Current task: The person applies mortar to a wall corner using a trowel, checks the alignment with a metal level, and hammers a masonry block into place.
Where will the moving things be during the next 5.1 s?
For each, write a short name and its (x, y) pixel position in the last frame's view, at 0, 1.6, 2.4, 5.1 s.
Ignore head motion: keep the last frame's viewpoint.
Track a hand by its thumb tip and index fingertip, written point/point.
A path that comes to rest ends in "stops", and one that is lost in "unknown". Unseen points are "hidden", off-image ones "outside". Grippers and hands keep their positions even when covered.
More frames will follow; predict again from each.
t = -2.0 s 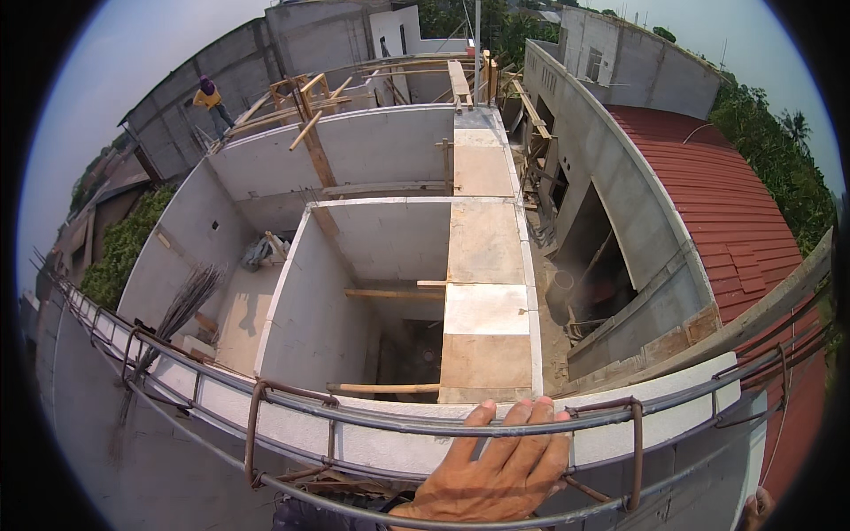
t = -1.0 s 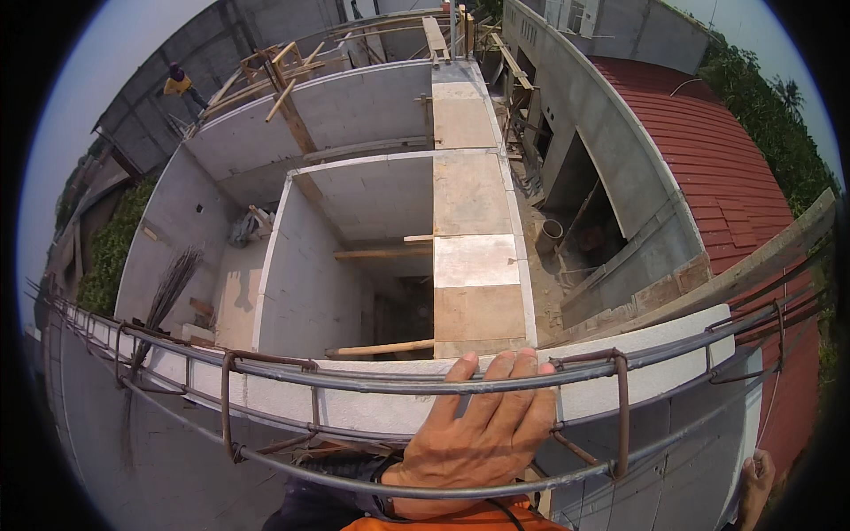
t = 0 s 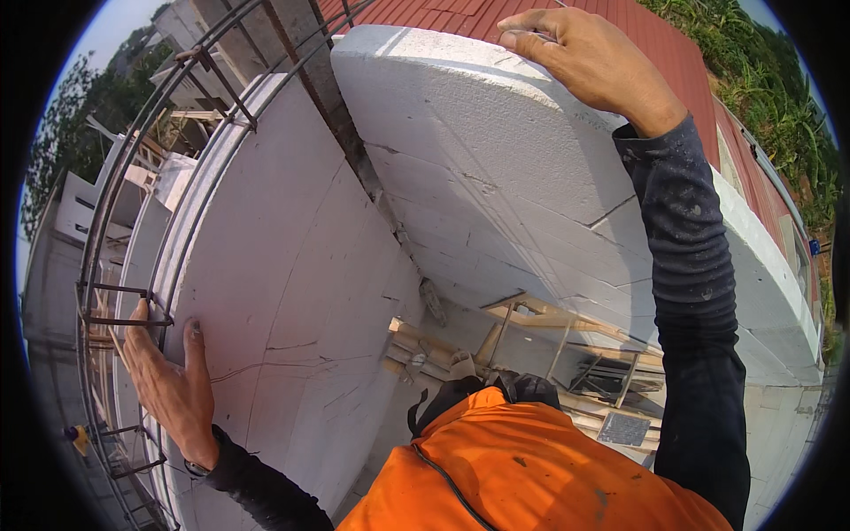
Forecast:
left hand: (189, 324)/(142, 310) (142, 309)/(120, 317) (140, 326)/(137, 335) (157, 308)/(142, 332)
right hand: (509, 51)/(523, 38) (731, 182)/(735, 177) (716, 221)/(700, 194) (695, 161)/(696, 161)

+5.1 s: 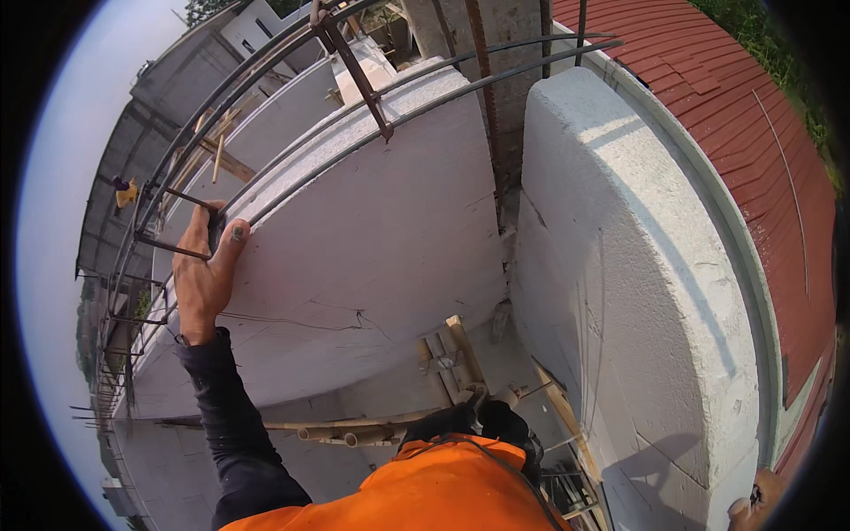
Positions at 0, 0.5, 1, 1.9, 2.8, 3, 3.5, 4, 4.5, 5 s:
left hand: (241, 219)/(224, 212) (271, 171)/(245, 154) (395, 226)/(367, 173) (561, 504)/(582, 492) unknown
right hand: (754, 475)/(758, 467) (762, 493)/(760, 495) unknown

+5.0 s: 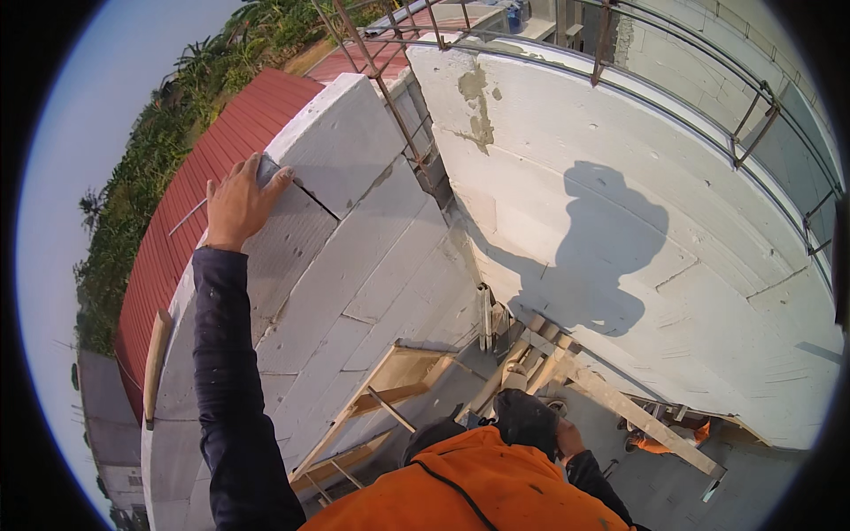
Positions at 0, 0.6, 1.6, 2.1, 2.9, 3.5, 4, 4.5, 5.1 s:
left hand: (288, 177)/(253, 155) (298, 184)/(261, 155) (299, 181)/(267, 152) (302, 177)/(270, 149) (308, 185)/(280, 150) (274, 178)/(251, 141) (271, 176)/(246, 137) (275, 175)/(251, 137) (268, 169)/(244, 135)
right hand: (548, 424)/(544, 420) (565, 403)/(568, 402) (575, 422)/(577, 416) (580, 442)/(583, 423) (546, 425)/(549, 425) (548, 438)/(553, 429) (545, 455)/(553, 440) (536, 446)/(538, 436) (536, 440)/(543, 432)

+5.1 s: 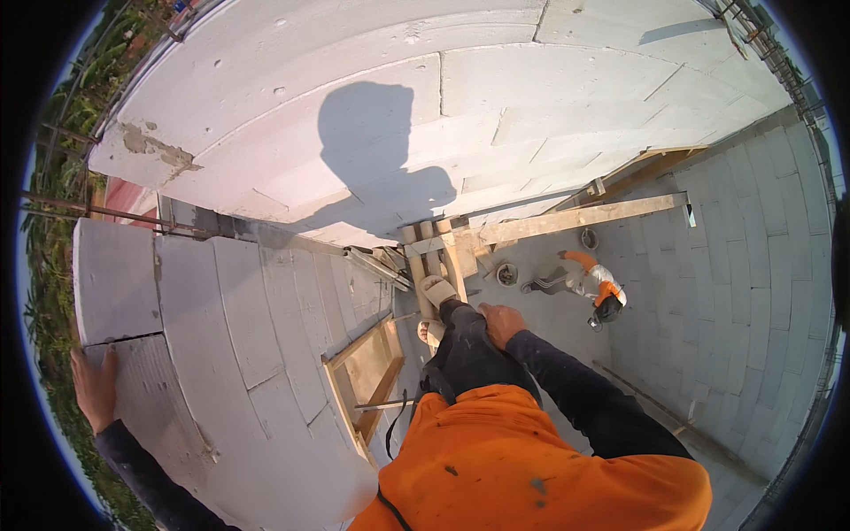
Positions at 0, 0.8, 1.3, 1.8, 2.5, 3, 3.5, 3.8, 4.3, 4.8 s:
left hand: (102, 354)/(73, 349) (261, 409)/(233, 383) (400, 453)/(407, 451) (430, 435)/(436, 427) outside unknown
right hand: (488, 324)/(487, 312) (510, 331)/(505, 324) (460, 320)/(463, 311) (438, 267)/(437, 263) (336, 289)/(338, 285) (404, 239)/(406, 238) (499, 283)/(497, 276) (498, 332)/(501, 336) (498, 283)/(503, 282) (510, 284)/(507, 289)

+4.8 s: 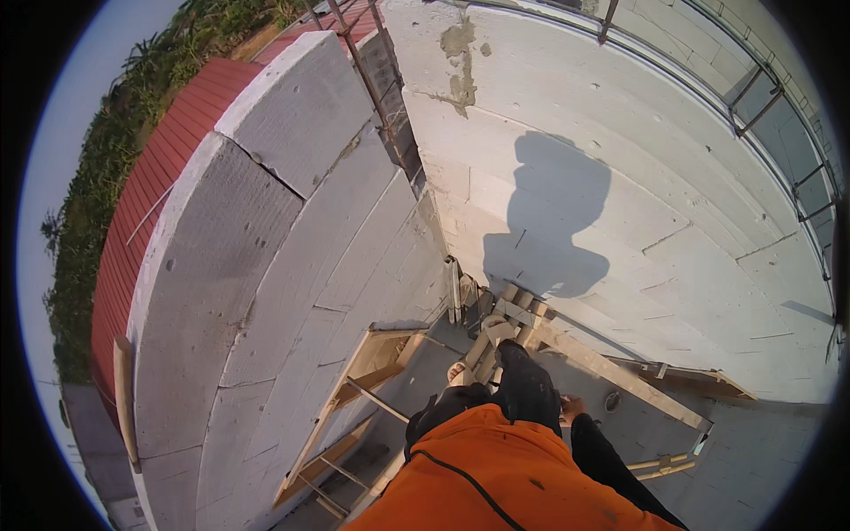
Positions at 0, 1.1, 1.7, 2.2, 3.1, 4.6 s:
wooden-handled hatchet: (125, 401) (125, 401) (125, 401) (130, 420) (291, 421) (373, 209)
left hand: (387, 449)/(392, 445) (115, 404)/(81, 388) (191, 206)/(154, 172) (145, 428)/(116, 416) (347, 407)/(331, 389) (208, 138)/(196, 148)
right hand: (558, 394)/(552, 397) (506, 351)/(510, 346) (373, 225)/(370, 220) (427, 292)/(424, 288) (375, 428)/(345, 384) (355, 206)/(359, 202)

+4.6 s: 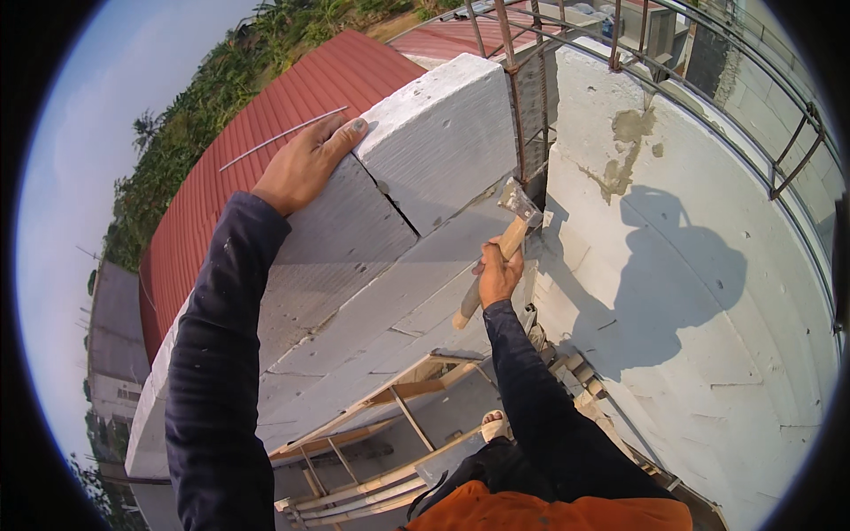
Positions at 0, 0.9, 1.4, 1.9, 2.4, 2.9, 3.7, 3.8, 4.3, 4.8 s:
wooden-handled hatchet: (502, 252) (417, 271) (399, 281) (400, 282) (397, 281) (384, 237) (412, 282) (392, 298) (359, 350) (509, 275)
left hand: (359, 126)/(338, 124) (366, 118)/(355, 125) (369, 119)/(354, 123) (366, 120)/(356, 124) (366, 118)/(354, 125) (368, 119)/(353, 124) (371, 119)/(356, 119) (368, 122)/(354, 120) (354, 124)/(334, 122) (362, 124)/(345, 122)
right hand: (487, 245)/(492, 241) (405, 281)/(418, 272) (391, 300)/(402, 284) (386, 299)/(410, 285) (377, 292)/(404, 284) (360, 267)/(391, 259) (386, 300)/(407, 297) (370, 315)/(391, 310) (346, 360)/(366, 348) (493, 294)/(516, 272)

